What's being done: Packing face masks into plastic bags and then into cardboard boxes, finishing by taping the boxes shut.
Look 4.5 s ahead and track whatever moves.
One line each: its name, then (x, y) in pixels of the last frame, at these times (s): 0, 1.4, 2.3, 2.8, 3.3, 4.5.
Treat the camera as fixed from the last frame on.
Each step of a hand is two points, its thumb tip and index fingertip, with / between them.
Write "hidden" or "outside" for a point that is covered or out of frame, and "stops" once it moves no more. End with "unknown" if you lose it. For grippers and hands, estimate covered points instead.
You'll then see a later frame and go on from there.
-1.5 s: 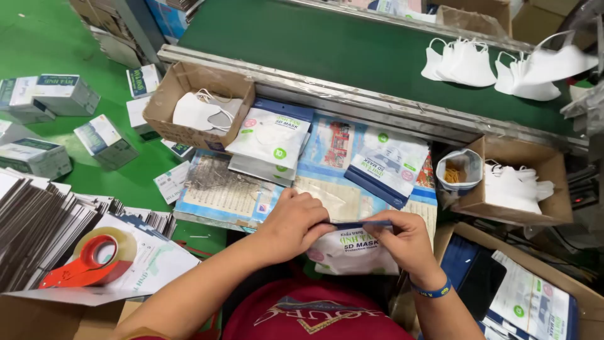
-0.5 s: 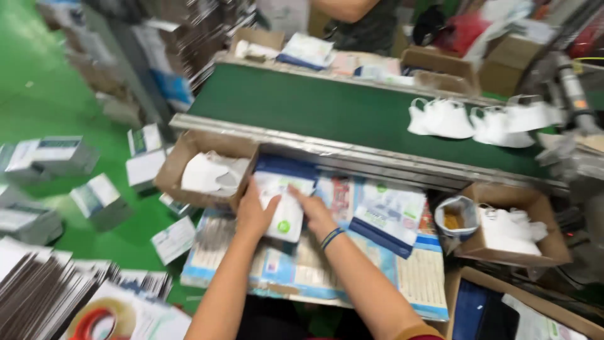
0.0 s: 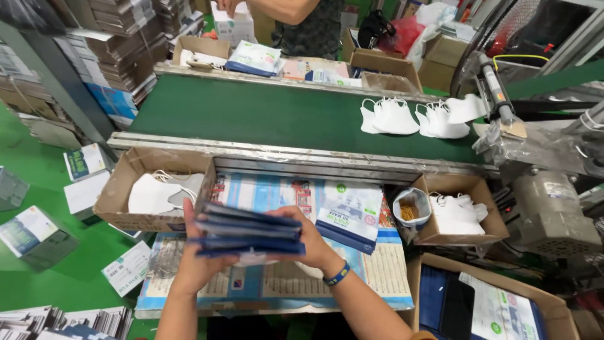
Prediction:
filled mask bag: (249, 247) (250, 318) outside hidden hidden hidden
stack of filled mask bags: (249, 227) (241, 315) outside hidden hidden hidden
bunch of white masks: (389, 117) (389, 117) (389, 117) (389, 117) (389, 117) (339, 191)
left hand: (241, 258)/(188, 202) (238, 332)/(250, 295) outside outside/(4, 280) unknown
right hand: (270, 258)/(273, 215) outside/(266, 294) outside outside (322, 211)/(320, 200) (338, 208)/(334, 191)

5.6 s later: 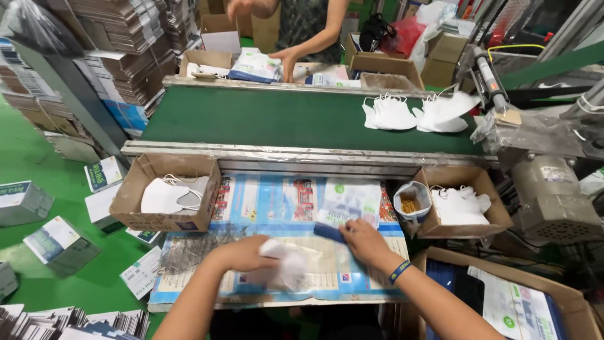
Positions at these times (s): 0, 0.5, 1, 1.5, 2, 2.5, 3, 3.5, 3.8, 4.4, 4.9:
bunch of white masks: (285, 264) (341, 284) (335, 265) (312, 273) hidden hidden hidden hidden hidden hidden hidden
printed plastic mask bag: (347, 210) (346, 215) (359, 222) (344, 249) outside (344, 333) (327, 294) (264, 225) stops
bunch of white masks: (389, 113) (389, 113) (389, 113) (389, 113) (389, 113) (389, 113) (389, 113) (389, 113) (359, 130) (320, 260) (316, 290)
left hand: (277, 267)/(277, 251) (340, 280)/(334, 242) (322, 261)/(328, 253) (314, 270)/(317, 263) outside (321, 313)/(316, 293) (297, 274)/(290, 268) (300, 159)/(292, 152) (359, 135)/(341, 118) (314, 277)/(307, 234) (303, 301)/(301, 276)
right hand: (344, 236)/(339, 228) (343, 239)/(340, 230) (349, 232)/(342, 229) (322, 261)/(320, 240) outside/(307, 318) (343, 318)/(342, 314) (333, 262)/(335, 268) (356, 146)/(368, 135) (352, 152)/(369, 143) (325, 282)/(322, 253) (327, 304)/(324, 285)

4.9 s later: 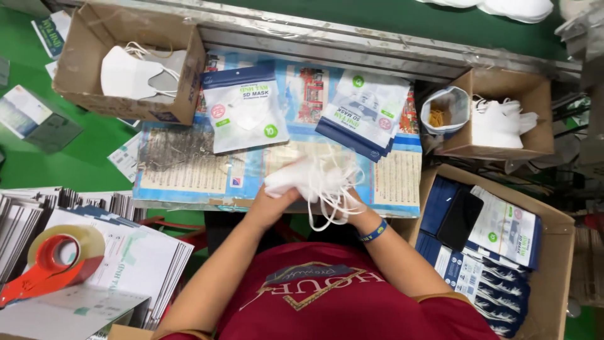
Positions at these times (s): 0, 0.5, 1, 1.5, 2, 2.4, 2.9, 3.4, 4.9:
bunch of white masks: (316, 181) (326, 191) (344, 189) (320, 157) (317, 147) hidden hidden hidden hidden
printed plastic mask bag: (363, 111) (369, 112) (373, 112) (384, 142) (358, 144) (347, 258) (354, 221) (272, 132) (259, 111)
left hand: (302, 193)/(297, 165) (321, 186)/(323, 150) (341, 180)/(345, 149) (324, 143)/(322, 135) (332, 157)/(332, 150) (352, 262)/(358, 253) (339, 213)/(332, 209) (253, 102)/(243, 94) (312, 167)/(313, 136)
right hand: (323, 193)/(321, 174) (354, 156)/(357, 152) (359, 124)/(352, 118) (340, 159)/(341, 136) (340, 174)/(340, 146) (343, 253)/(341, 214) (360, 206)/(360, 204) (296, 92)/(300, 100) (333, 169)/(324, 143)

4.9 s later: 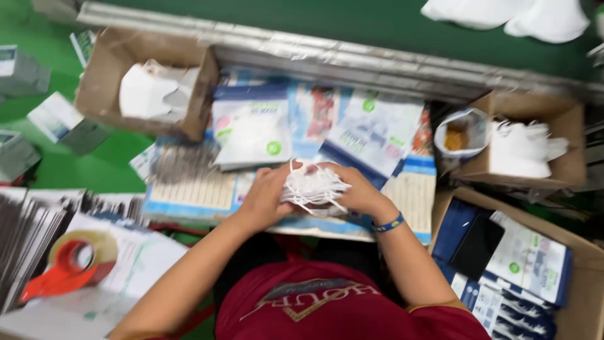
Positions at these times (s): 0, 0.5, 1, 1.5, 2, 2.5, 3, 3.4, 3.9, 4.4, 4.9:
bunch of white masks: (313, 186) (319, 225) (314, 281) (339, 231) (338, 224) (306, 200) (323, 210) (318, 199) (314, 184) hidden hidden
printed plastic mask bag: (373, 135) (373, 135) (373, 135) (361, 142) (367, 158) (366, 197) (330, 154) (344, 161) (347, 198) (349, 310) (323, 284)
left hand: (297, 201)/(300, 169) (306, 217)/(305, 197) (289, 255)/(300, 235) (342, 223)/(341, 206) (326, 216)/(332, 206) (315, 194)/(316, 186) (317, 211)/(322, 195) (314, 193)/(315, 178) (324, 195)/(324, 185) (340, 310)/(347, 309) (308, 265)/(305, 255)
right hand: (319, 204)/(312, 176) (317, 221)/(311, 187) (337, 213)/(336, 193) (353, 168)/(362, 168) (357, 167)/(346, 163) (319, 203)/(324, 179) (330, 234)/(328, 212) (333, 184)/(329, 174) (322, 204)/(324, 179) (339, 300)/(331, 268) (336, 246)/(337, 241)

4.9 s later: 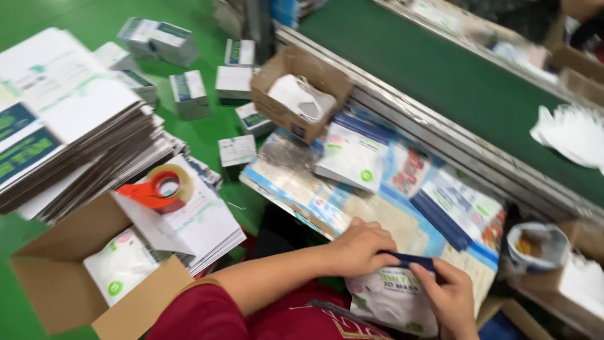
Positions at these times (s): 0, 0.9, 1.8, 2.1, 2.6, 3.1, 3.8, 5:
printed plastic mask bag: (394, 293) (365, 145) stops
bunch of white masks: (569, 134) (569, 134) outside outside (459, 220) (477, 223) (456, 263) (387, 207)
printed plastic mask bag: (456, 208) (456, 208) (456, 208) (456, 208) (456, 208) (456, 208) (468, 223) (448, 200)
left hand: (393, 265)/(391, 257) (363, 165)/(364, 132) (530, 102)/(503, 92) (550, 122)/(539, 96) (409, 245)/(419, 206) (406, 236)/(418, 211) (426, 263)/(444, 233) (398, 195)/(394, 189)
right hand: (412, 273)/(413, 271) (385, 139)/(412, 133) (527, 127)/(545, 122) (571, 130)/(583, 124) (420, 250)/(435, 220) (403, 255)/(406, 232) (453, 247)/(456, 237) (406, 207)/(411, 191)

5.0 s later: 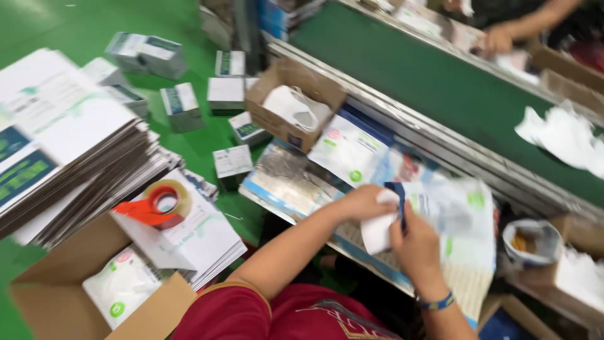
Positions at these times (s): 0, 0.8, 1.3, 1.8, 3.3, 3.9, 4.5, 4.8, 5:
printed plastic mask bag: (444, 212) (430, 232) (419, 247) (389, 266) (438, 114) stops
bunch of white masks: (564, 137) (564, 137) (564, 137) (564, 137) outside outside outside (591, 202) (584, 207)

